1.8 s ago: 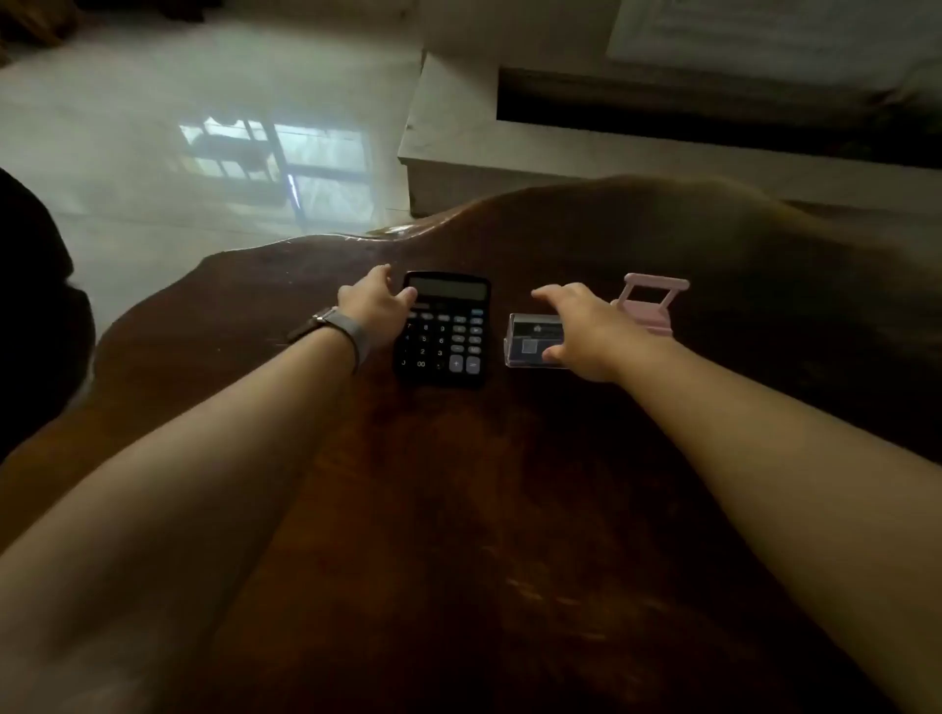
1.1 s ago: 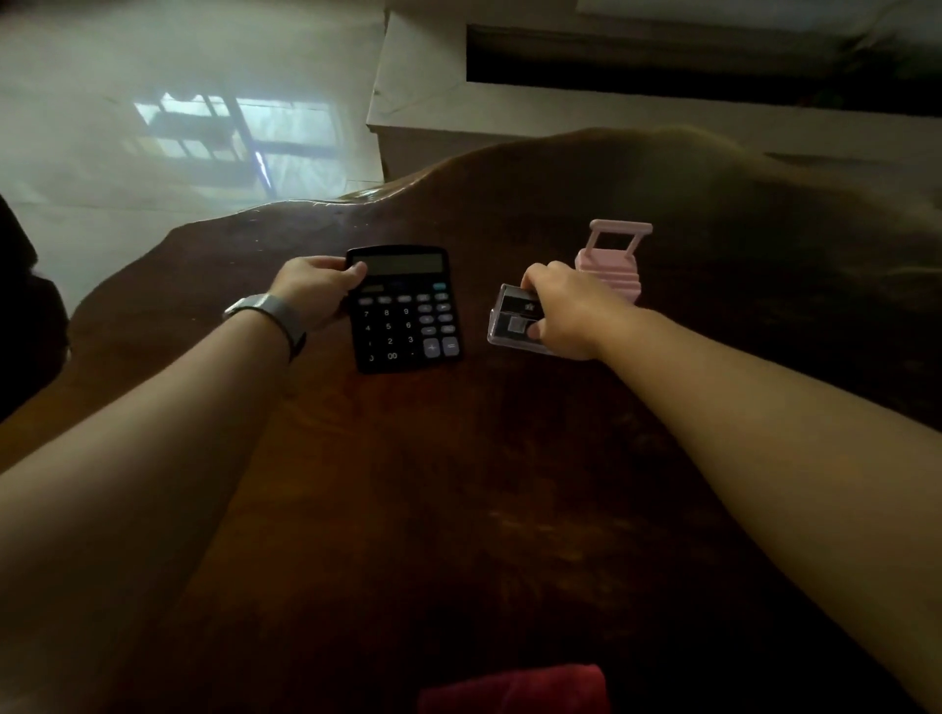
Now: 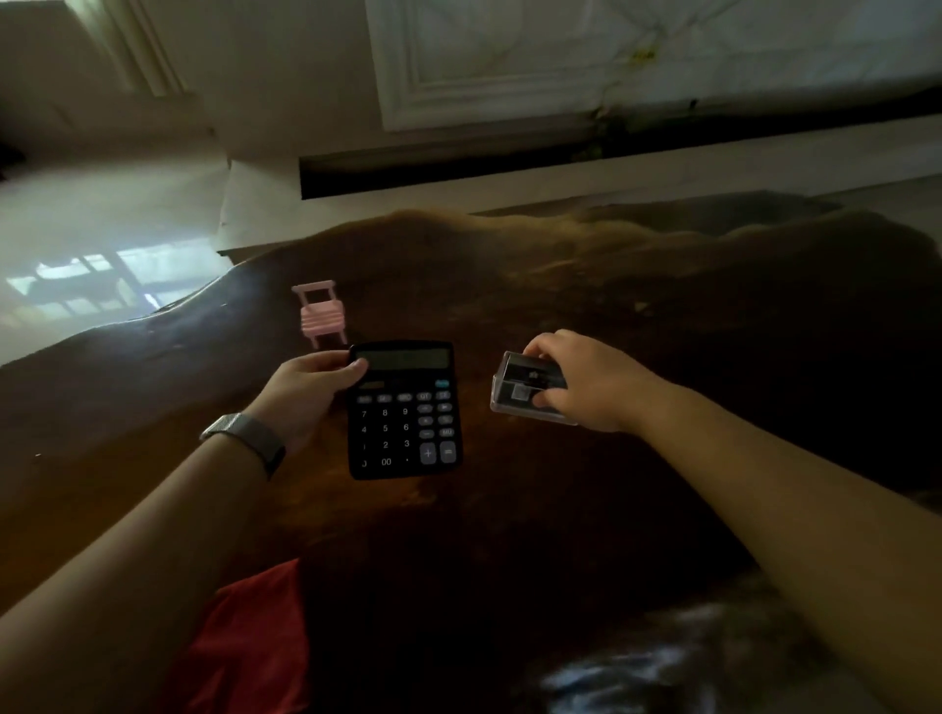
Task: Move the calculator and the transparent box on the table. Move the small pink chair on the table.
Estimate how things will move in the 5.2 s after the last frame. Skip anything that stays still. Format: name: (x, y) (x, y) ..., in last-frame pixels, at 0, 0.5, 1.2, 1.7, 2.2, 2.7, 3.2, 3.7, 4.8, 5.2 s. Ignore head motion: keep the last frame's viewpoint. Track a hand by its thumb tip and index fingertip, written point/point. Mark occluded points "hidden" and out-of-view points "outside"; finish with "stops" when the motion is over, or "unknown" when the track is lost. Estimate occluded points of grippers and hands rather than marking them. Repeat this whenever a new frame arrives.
black calculator: (403, 409) (610, 353) (626, 349) stops
transparent card box: (536, 389) (721, 353) (702, 366) stops
small pink chair: (321, 315) (321, 315) (321, 315) (321, 315) (321, 315) (321, 315) (321, 318) (410, 339) (750, 353) (798, 378)
left hand: (368, 366)/(368, 359) (582, 320)/(571, 315) (602, 326)/(592, 322) (587, 329)/(566, 315) (440, 338)/(414, 318) (317, 350)/(295, 333) (301, 366)/(280, 342) (395, 353)/(382, 333) (694, 369)/(672, 339) (745, 379)/(723, 351)
right hand: (533, 403)/(520, 357) (721, 360)/(708, 325) (705, 371)/(694, 345) (664, 356)/(656, 319) (478, 343)/(481, 315) (343, 316)/(345, 291) (319, 301)/(313, 284) (412, 313)/(405, 312) (773, 329)/(765, 319) (825, 353)/(816, 341)

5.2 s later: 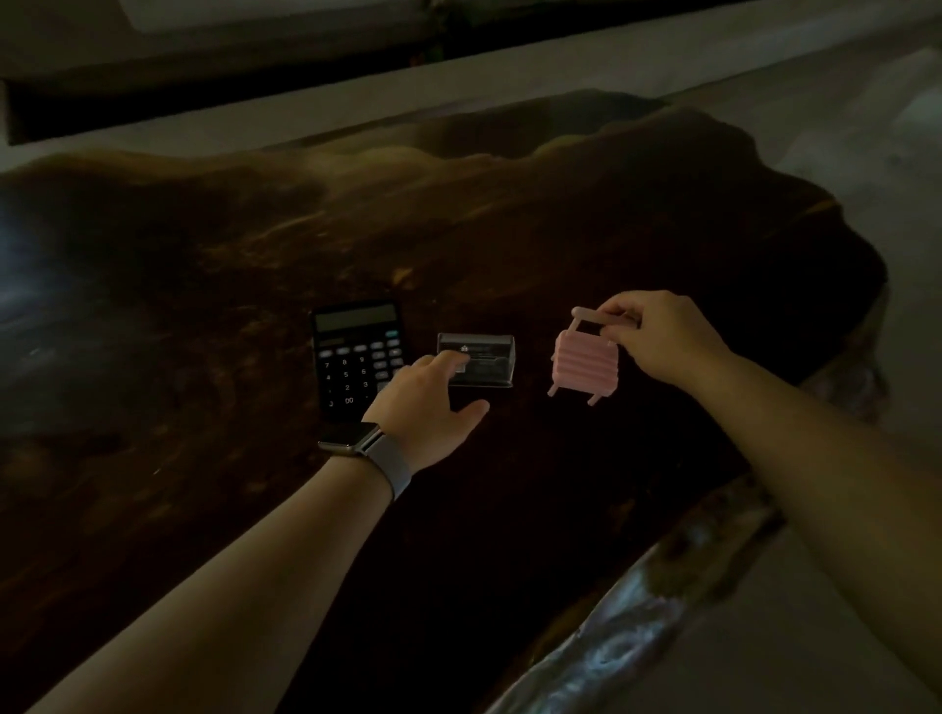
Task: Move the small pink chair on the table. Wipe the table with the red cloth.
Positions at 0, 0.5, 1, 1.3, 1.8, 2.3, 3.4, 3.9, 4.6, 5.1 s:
left hand: (486, 396)/(466, 350) (449, 474)/(423, 411) outside/(71, 617) outside outside outside unknown
right hand: (603, 328)/(593, 311) (578, 336)/(593, 270) (191, 540)/(190, 453) outside outside outside unknown

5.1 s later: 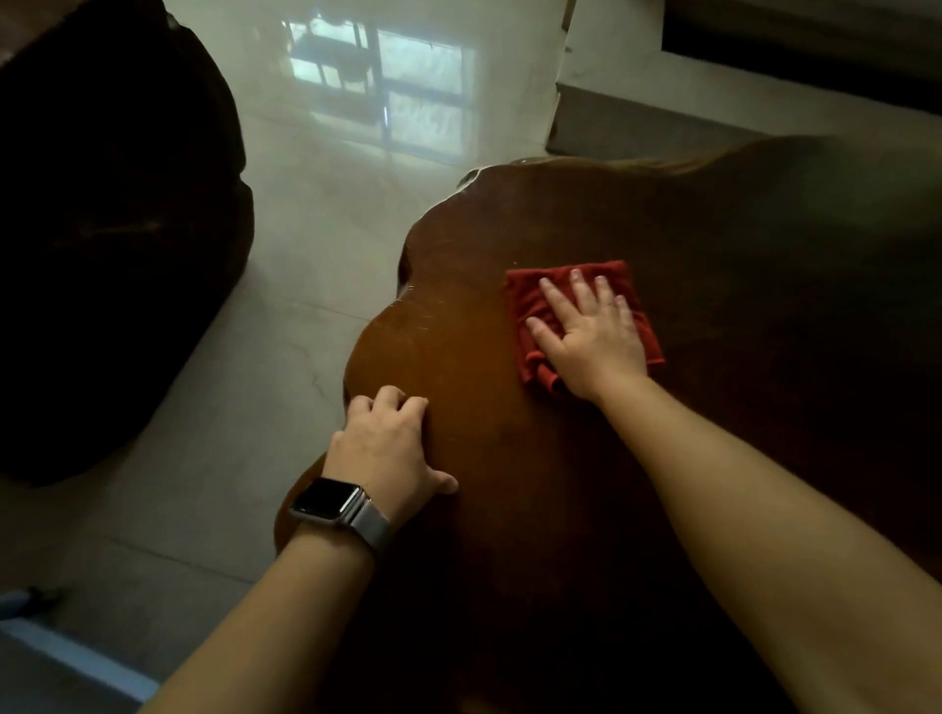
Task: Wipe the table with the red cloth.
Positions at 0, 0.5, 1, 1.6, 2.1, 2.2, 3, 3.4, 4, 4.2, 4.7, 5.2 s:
red cloth: (580, 325) (591, 351) (472, 440) (878, 600) outside outside (551, 275) (436, 347) (645, 467) (821, 531) outside outside
left hand: (464, 476)/(427, 392) (449, 471)/(414, 391) (391, 564)/(357, 471) (620, 594)/(585, 494) (658, 617)/(626, 512) (630, 609)/(595, 504) (446, 540)/(422, 461) (383, 513)/(352, 445) (548, 581)/(511, 500) (673, 608)/(641, 520) outside/(852, 622) outside/(695, 663)
right hand: (531, 321)/(549, 278) (540, 339)/(561, 299) (416, 465)/(428, 394) (832, 587)/(845, 522) outside outside (498, 273)/(515, 237) (378, 368)/(383, 313) (599, 476)/(601, 413) (778, 525)/(784, 463) outside outside

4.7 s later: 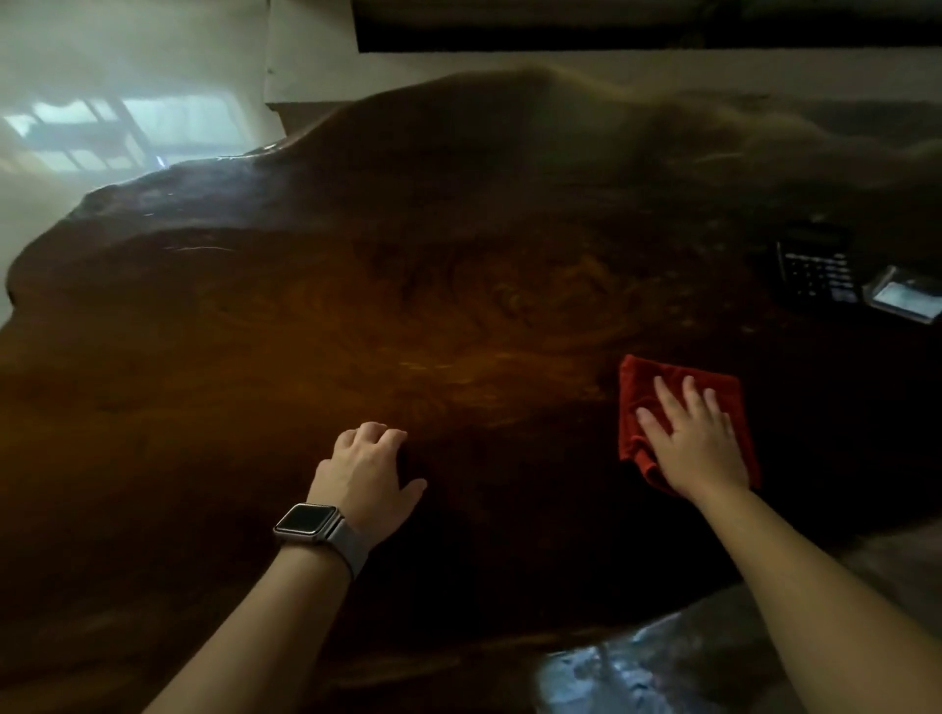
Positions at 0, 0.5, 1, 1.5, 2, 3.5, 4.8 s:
red cloth: (687, 424) (587, 418) (202, 476) (70, 569) (369, 533) (526, 412) (493, 520)
left hand: (428, 475)/(407, 421) (303, 559)/(279, 501) outside outside (261, 576)/(229, 529) (339, 549)/(302, 501) (369, 519)/(336, 461)
right hand: (642, 411)/(661, 381) (527, 414)/(549, 378) (94, 516)/(124, 451) outside (311, 572)/(311, 505) (467, 417)/(481, 374) (444, 544)/(450, 478)

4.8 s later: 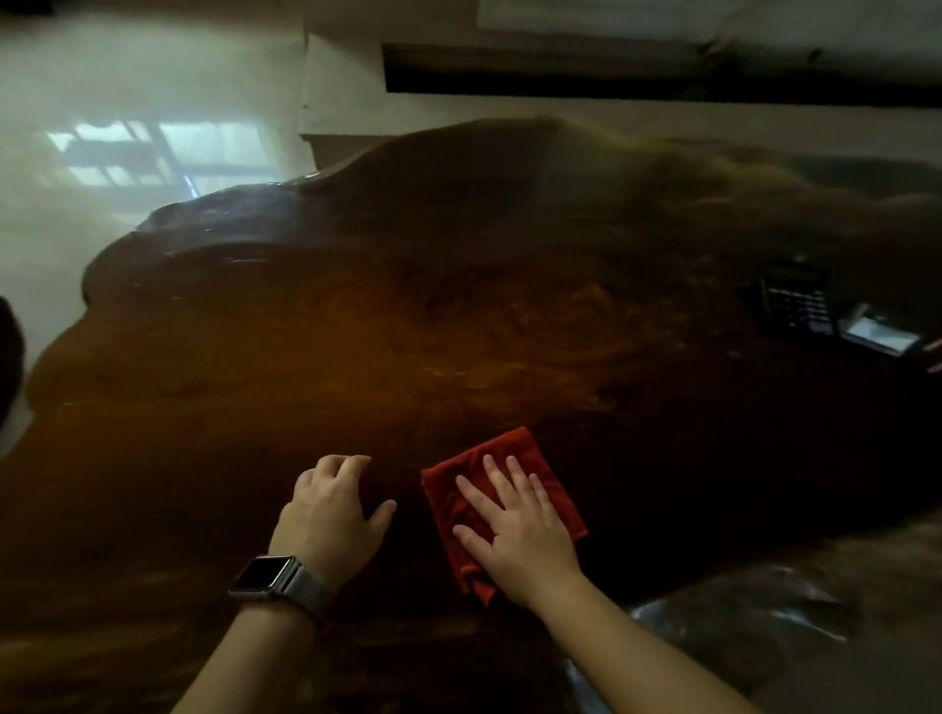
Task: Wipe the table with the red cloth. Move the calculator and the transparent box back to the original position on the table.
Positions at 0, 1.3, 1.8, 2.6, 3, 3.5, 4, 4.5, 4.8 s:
black calculator: (796, 302) (796, 302) (796, 302) (768, 303) (650, 278) (417, 256) (363, 252) (374, 259) (377, 254)
transparent card box: (880, 331) (880, 331) (880, 331) (878, 322) (785, 289) (558, 254) (453, 251) stops
red cloth: (500, 511) (564, 469) stops
left hand: (396, 496)/(368, 446) (836, 331)/(810, 303) (823, 281)/(798, 267) (764, 264)/(763, 262) (636, 241)/(644, 234) (389, 222)/(389, 215) (332, 222)/(335, 215) (349, 225)/(339, 218) (397, 223)/(376, 199)
right hand: (459, 524)/(464, 469) (899, 367)/(893, 349) (923, 334)/(925, 310) (893, 331)/(880, 306) (795, 301)/(783, 274) (569, 263)/(555, 240) (462, 259)/(448, 237) (460, 261)/(444, 224) (480, 261)/(476, 222)

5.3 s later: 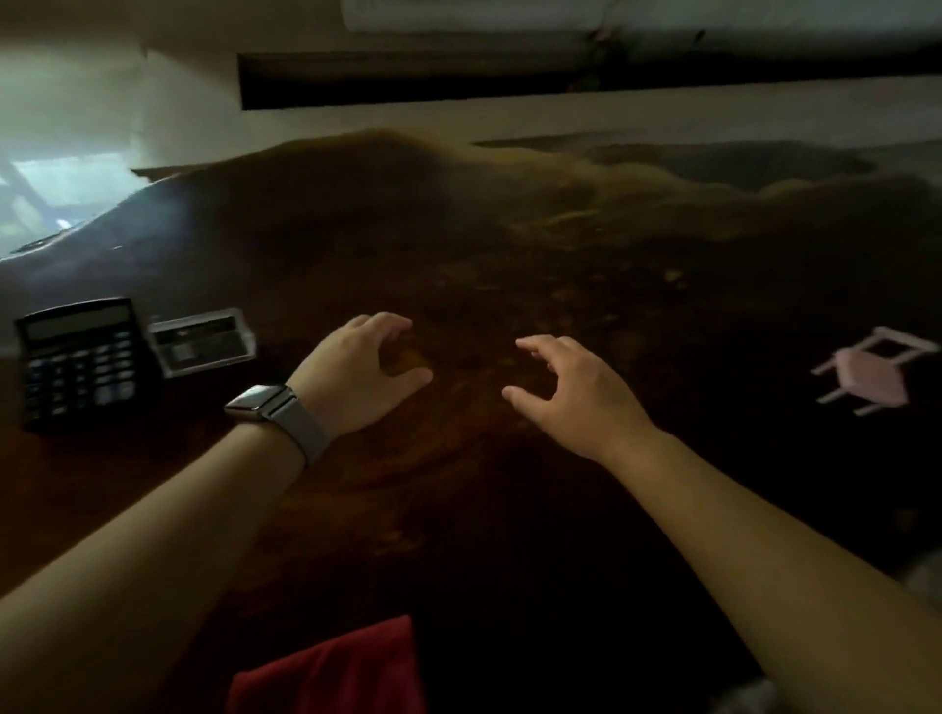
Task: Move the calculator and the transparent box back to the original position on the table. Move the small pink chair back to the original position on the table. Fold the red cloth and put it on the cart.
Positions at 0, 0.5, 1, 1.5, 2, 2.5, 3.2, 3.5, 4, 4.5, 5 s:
small pink chair: (873, 372) (873, 372) (862, 378) (751, 359) (471, 338) (282, 318) (274, 307) stops
red cloth: (331, 674) (331, 674) (331, 674) (331, 674) (331, 674) (331, 674) (331, 674) (331, 674) (331, 674) (331, 674) outside
left hand: (432, 372)/(413, 320) (681, 422)/(648, 365) (696, 430)/(666, 375) (641, 401)/(614, 348) (364, 400)/(330, 347) (148, 462)/(112, 414) (120, 481)/(92, 437) (129, 487)/(108, 439) (131, 612)/(127, 530) (264, 707)/(252, 634) outside
right hand: (503, 389)/(515, 336) (885, 389)/(892, 348) (892, 352)/(893, 337) (781, 328)/(772, 318) (492, 300)/(484, 290) (286, 280)/(280, 270) (278, 271)/(266, 250) (253, 281)/(229, 221) (206, 524)/(207, 435) (379, 681)/(399, 588) outside/(384, 708)

